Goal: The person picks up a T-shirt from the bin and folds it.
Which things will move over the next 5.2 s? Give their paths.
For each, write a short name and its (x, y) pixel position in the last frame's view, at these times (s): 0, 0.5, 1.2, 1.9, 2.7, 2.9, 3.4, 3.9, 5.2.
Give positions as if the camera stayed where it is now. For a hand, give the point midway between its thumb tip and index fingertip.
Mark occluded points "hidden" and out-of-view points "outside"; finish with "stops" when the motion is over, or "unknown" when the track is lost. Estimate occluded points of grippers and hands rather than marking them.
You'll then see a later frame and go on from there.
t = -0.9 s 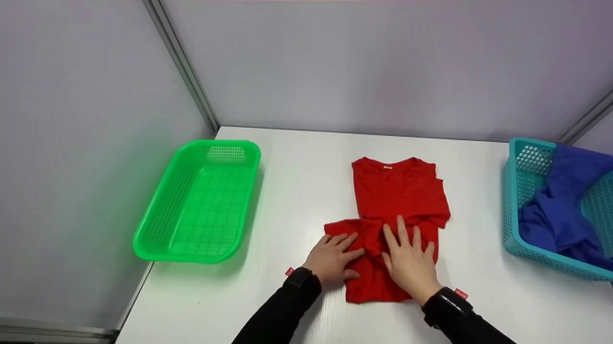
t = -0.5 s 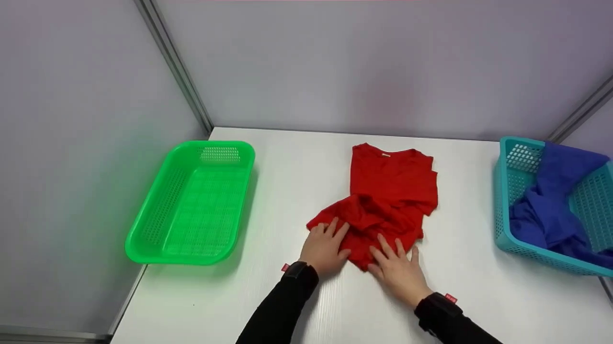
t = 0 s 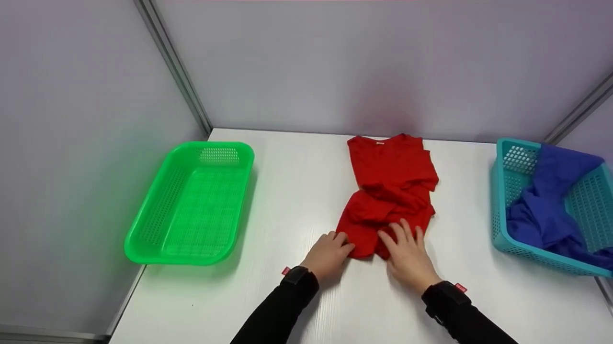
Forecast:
red T-shirt: (390, 196) (391, 205) (394, 204) (394, 204) (395, 213) (394, 213) (389, 210) (388, 210) (381, 223)
left hand: (347, 251) (342, 266) (361, 259) (372, 265) (374, 217) (375, 201) (347, 188) (350, 258) (334, 228)
right hand: (385, 245) (395, 269) (402, 268) (438, 253) (429, 223) (428, 209) (428, 198) (415, 265) (432, 223)

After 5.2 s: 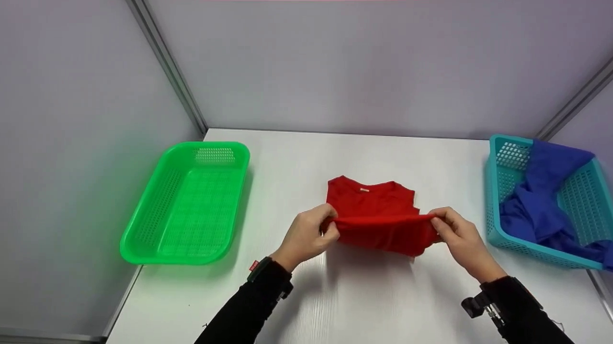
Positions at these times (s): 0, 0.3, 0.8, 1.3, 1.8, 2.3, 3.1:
red T-shirt: (377, 220) (372, 235) (368, 230) stops
left hand: (331, 225) (325, 221) (327, 188) (327, 216) (328, 211) (328, 240) (316, 248)
right hand: (427, 219) (416, 218) (413, 195) (400, 226) (397, 228) (399, 247) (411, 259)

